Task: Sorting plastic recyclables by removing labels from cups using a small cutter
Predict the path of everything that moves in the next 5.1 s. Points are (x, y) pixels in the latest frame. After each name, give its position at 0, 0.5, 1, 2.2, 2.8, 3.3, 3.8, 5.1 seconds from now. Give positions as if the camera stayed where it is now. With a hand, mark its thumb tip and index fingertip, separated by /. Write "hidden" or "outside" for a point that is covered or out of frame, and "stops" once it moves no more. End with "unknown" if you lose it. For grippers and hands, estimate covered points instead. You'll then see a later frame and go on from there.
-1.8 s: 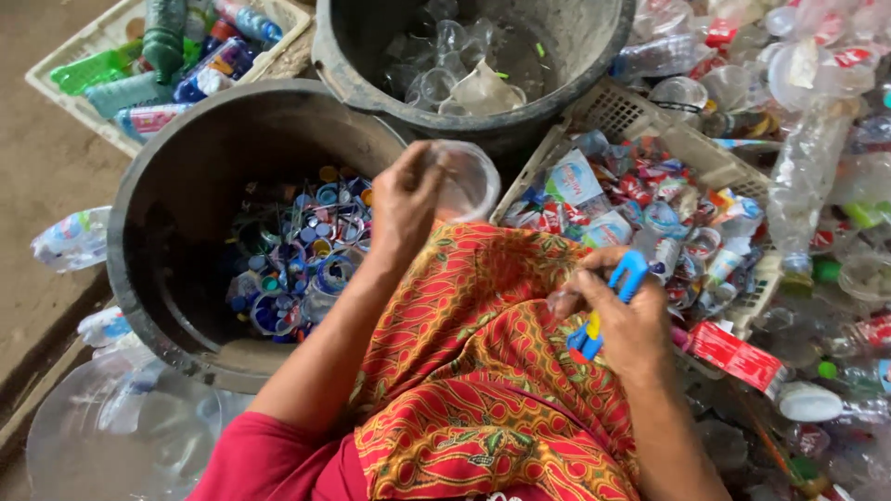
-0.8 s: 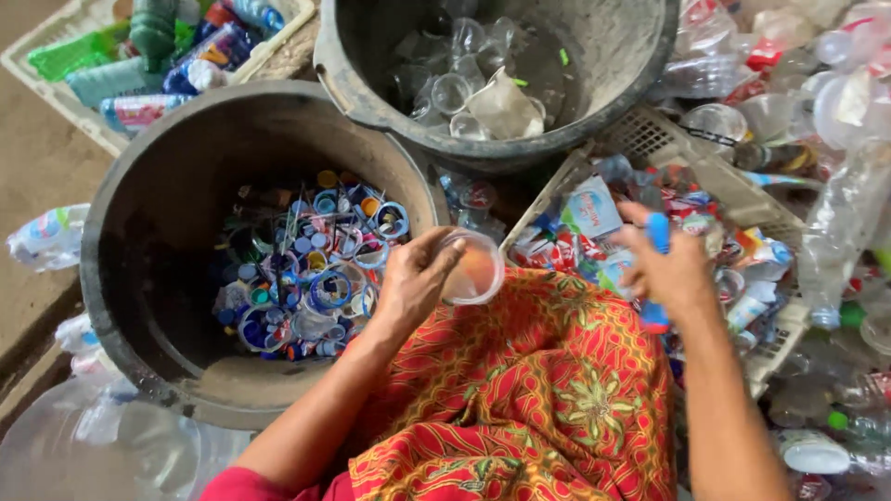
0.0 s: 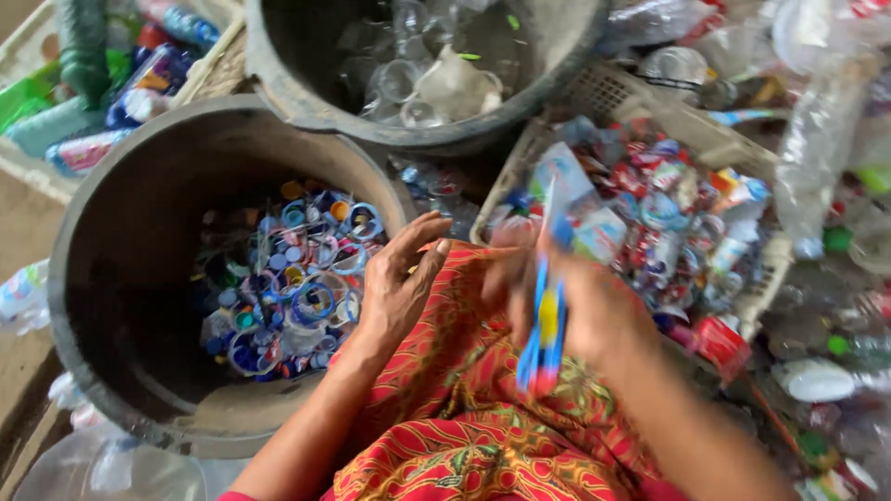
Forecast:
blue utility cutter: (548, 299) (762, 466) (673, 490) (761, 464) (826, 409) (617, 444) (550, 364) (469, 385)
large crumpled clear plastic cup: hidden hidden hidden (732, 424) (688, 365) (563, 313) (456, 348) (347, 378)
green plastic film lid: hidden hidden hidden hidden hidden (567, 243) (494, 352) (389, 400)
left hand: (444, 243)/(447, 221) (601, 308)/(617, 298) (567, 308)/(577, 295) (543, 311)/(556, 295) (623, 373)/(629, 315) (552, 289)/(537, 244) (456, 357)/(436, 307) (380, 404)/(376, 371)
right hand: (533, 228)/(505, 236) (742, 437)/(733, 429) (653, 480)/(647, 481) (806, 430)/(777, 440) (830, 403)/(778, 346) (598, 424)/(577, 393) (523, 370)/(498, 334) (466, 406)/(442, 357)

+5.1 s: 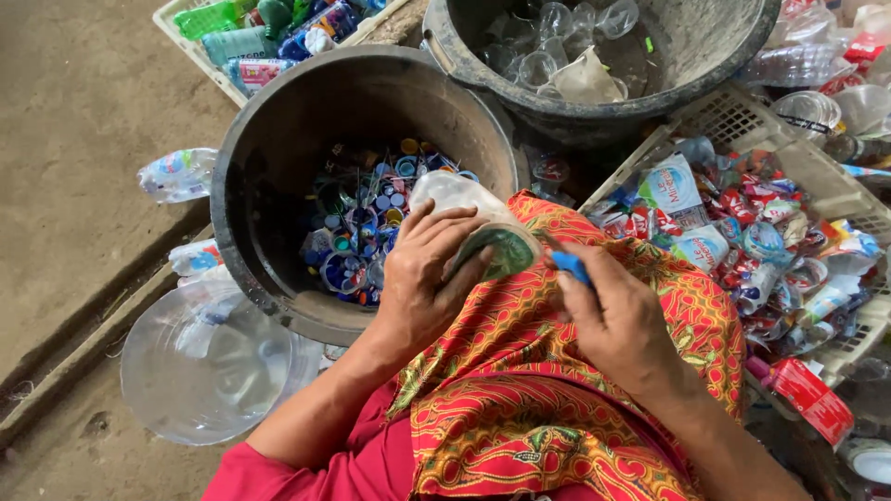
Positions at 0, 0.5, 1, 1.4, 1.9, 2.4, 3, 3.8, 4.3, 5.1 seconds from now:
blue utility cutter: (567, 263) (543, 264) (559, 259) (572, 255) (615, 247) (580, 237) (571, 262) (731, 274) (770, 274) (787, 251)
large crumpled clear plastic cup: (471, 223) (445, 201) (444, 187) (463, 213) (493, 266) (466, 235) (459, 222) (662, 241) (684, 221) (709, 233)
green plastic film lid: (498, 252) (506, 249) (509, 241) (483, 233) (531, 271) (524, 249) (483, 251) (686, 268) (733, 245) (807, 209)
left hand: (493, 249)/(493, 228) (498, 264)/(495, 230) (506, 249)/(496, 224) (483, 220)/(477, 202) (484, 288)/(521, 222) (489, 256)/(518, 211) (449, 241)/(437, 187) (640, 270)/(652, 254) (652, 258)/(661, 246) (691, 271)/(686, 263)
right hand: (561, 278)/(547, 238) (554, 290)/(532, 227) (560, 287)/(538, 216) (545, 254)/(549, 213) (566, 246)/(585, 214) (535, 243)/(539, 233) (527, 271)/(525, 251) (655, 254)/(666, 242) (738, 246)/(747, 240) (776, 272)/(773, 234)

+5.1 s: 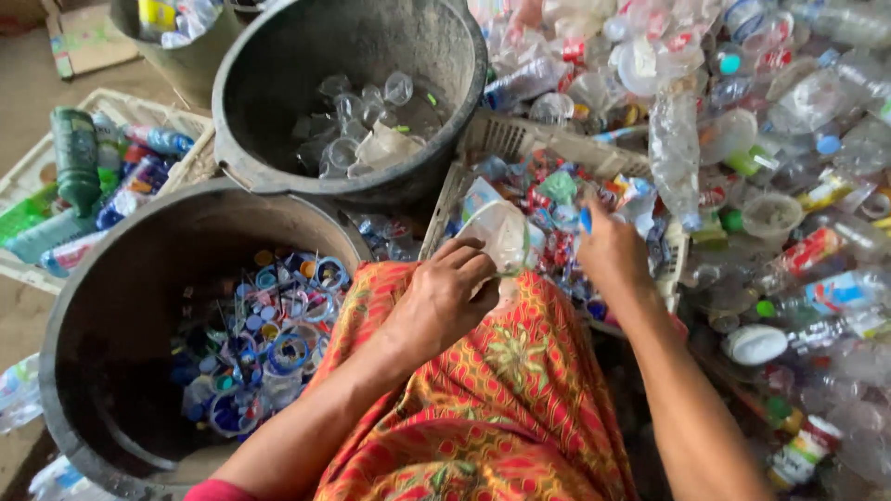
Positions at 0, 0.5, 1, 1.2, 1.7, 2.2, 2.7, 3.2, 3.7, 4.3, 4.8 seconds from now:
blue utility cutter: (586, 220) (539, 265) (564, 264) (581, 264) (558, 258) (565, 250) (553, 255) (528, 269) (628, 171) (554, 273) (548, 287)
large crumpled clear plastic cup: (497, 244) (490, 266) (493, 254) (505, 282) (488, 294) (483, 286) (490, 277) (485, 307) (484, 314) (472, 287) (482, 289)
left hand: (500, 279)/(491, 275) (487, 275)/(480, 270) (497, 299)/(497, 288) (493, 287)/(495, 230) (502, 270)/(500, 268) (471, 247)/(475, 243) (468, 253)/(466, 243) (471, 269)/(473, 265) (469, 289)/(475, 269) (475, 269)/(481, 260) (483, 294)/(473, 234)
right hand: (587, 239)/(571, 210) (559, 265)/(535, 241) (531, 249)/(534, 236) (537, 255)/(538, 239) (512, 267)/(514, 252) (531, 233)/(525, 228) (506, 255)/(514, 246) (493, 263)/(488, 258) (594, 180)/(596, 157) (511, 281)/(516, 278) (523, 268)/(520, 272)

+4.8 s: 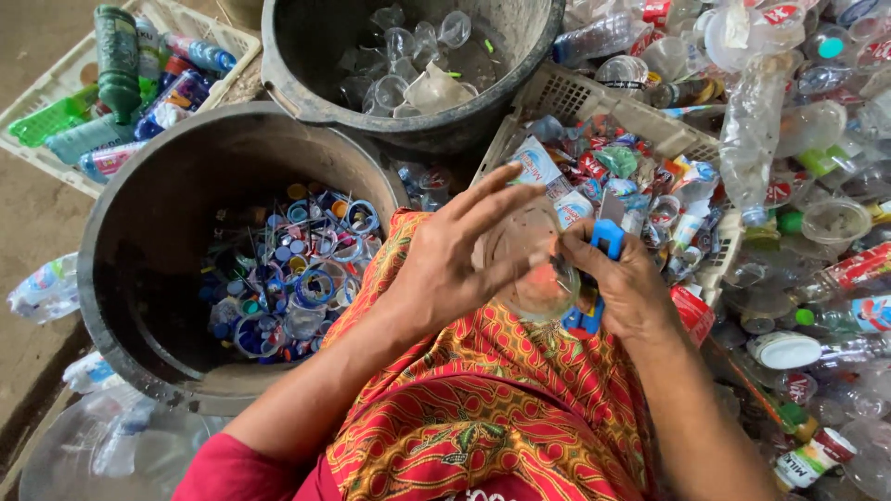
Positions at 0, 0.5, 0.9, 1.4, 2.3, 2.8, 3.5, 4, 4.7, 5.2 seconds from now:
blue utility cutter: (597, 264) (604, 264) (613, 253) (574, 270) (606, 230) (629, 296) (592, 297) (579, 293) (587, 275) (674, 217)
large crumpled clear plastic cup: (529, 257) (514, 216) (519, 225) (519, 227) (536, 245) (520, 245) (567, 242) (533, 235) (537, 242) (547, 269)
left hand: (535, 262)/(537, 195) (506, 270)/(504, 259) (515, 292)/(512, 274) (523, 277)/(514, 274) (521, 302)/(517, 297) (514, 304)/(507, 283) (513, 276)/(520, 267) (524, 270)/(526, 268) (520, 252)/(534, 251) (520, 244)/(521, 242)
right hand: (573, 241)/(569, 245) (557, 258)/(562, 228) (573, 239)/(577, 244) (569, 244)/(557, 239) (580, 235)/(580, 224) (575, 257)/(579, 250) (542, 282)/(542, 274) (544, 268)/(545, 251) (561, 250)/(562, 250) (652, 229)/(657, 214)

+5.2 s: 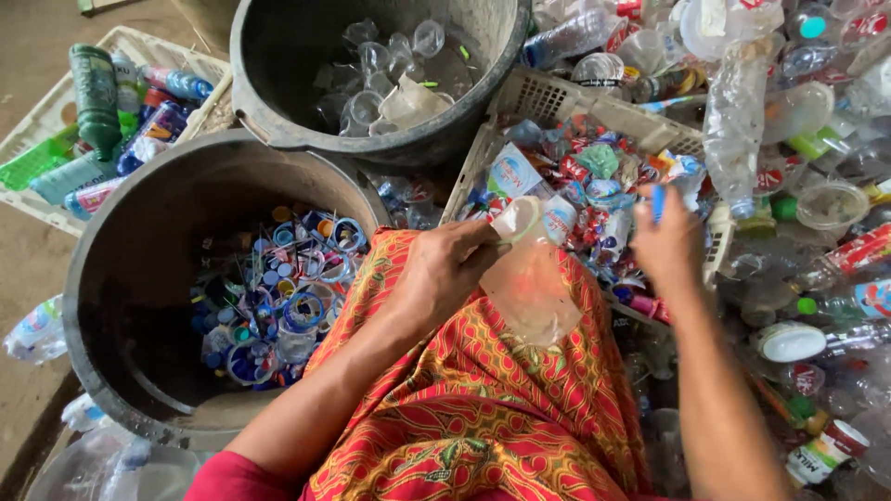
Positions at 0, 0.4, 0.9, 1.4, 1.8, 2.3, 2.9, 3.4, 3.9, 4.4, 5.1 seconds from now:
blue utility cutter: (657, 205) (548, 248) (543, 247) (589, 280) (721, 237) (703, 286) (719, 275) (538, 180) (539, 123) (600, 185) (577, 294)
large crumpled clear plastic cup: (526, 276) (523, 269) (516, 279) (511, 226) (677, 215) (680, 239) (657, 230) (489, 119) (487, 121) (506, 216) (498, 272)
left hand: (497, 252)/(498, 250) (501, 253)/(502, 255) (490, 259)/(492, 260) (476, 215)/(475, 213) (495, 219)/(491, 188) (459, 248)/(474, 234) (441, 236)/(445, 221) (460, 111)/(451, 73) (482, 119)/(476, 74) (528, 177)/(525, 106) (523, 267)/(506, 220)
right hand: (636, 219)/(640, 203) (554, 246)/(555, 232) (554, 244)/(535, 232) (568, 244)/(567, 261) (686, 249)/(726, 213) (668, 289)/(711, 259) (675, 260)/(698, 227) (517, 174)/(527, 155) (522, 118)/(517, 72) (556, 165)/(565, 189) (548, 271)/(546, 258)

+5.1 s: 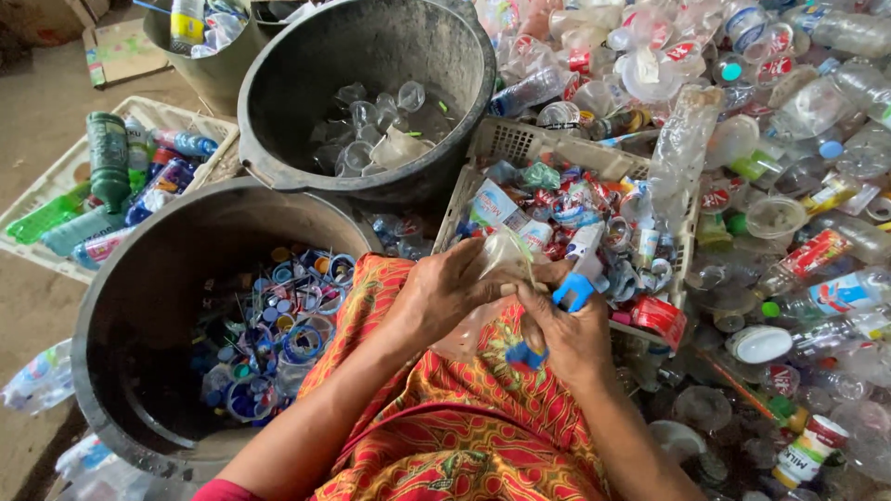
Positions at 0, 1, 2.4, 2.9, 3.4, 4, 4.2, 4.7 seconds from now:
blue utility cutter: (557, 309) (571, 298) (568, 298) (610, 302) (611, 299) (665, 278) (595, 284) (472, 167)
large crumpled clear plastic cup: (484, 292) (516, 303) (520, 297) (525, 297) (539, 314) (536, 274) (518, 273) (408, 135)
left hand: (507, 286)/(490, 246) (515, 287)/(525, 251) (501, 287)/(517, 250) (504, 289)/(521, 253) (521, 304)/(546, 273) (502, 278)/(523, 238) (485, 273)/(505, 234) (376, 163)/(374, 147)
right hand: (529, 289)/(527, 278) (574, 295)/(563, 272) (571, 294)/(557, 268) (576, 294)/(573, 271) (586, 279)/(581, 274) (645, 240)/(629, 250) (569, 265)/(555, 258) (446, 150)/(453, 141)

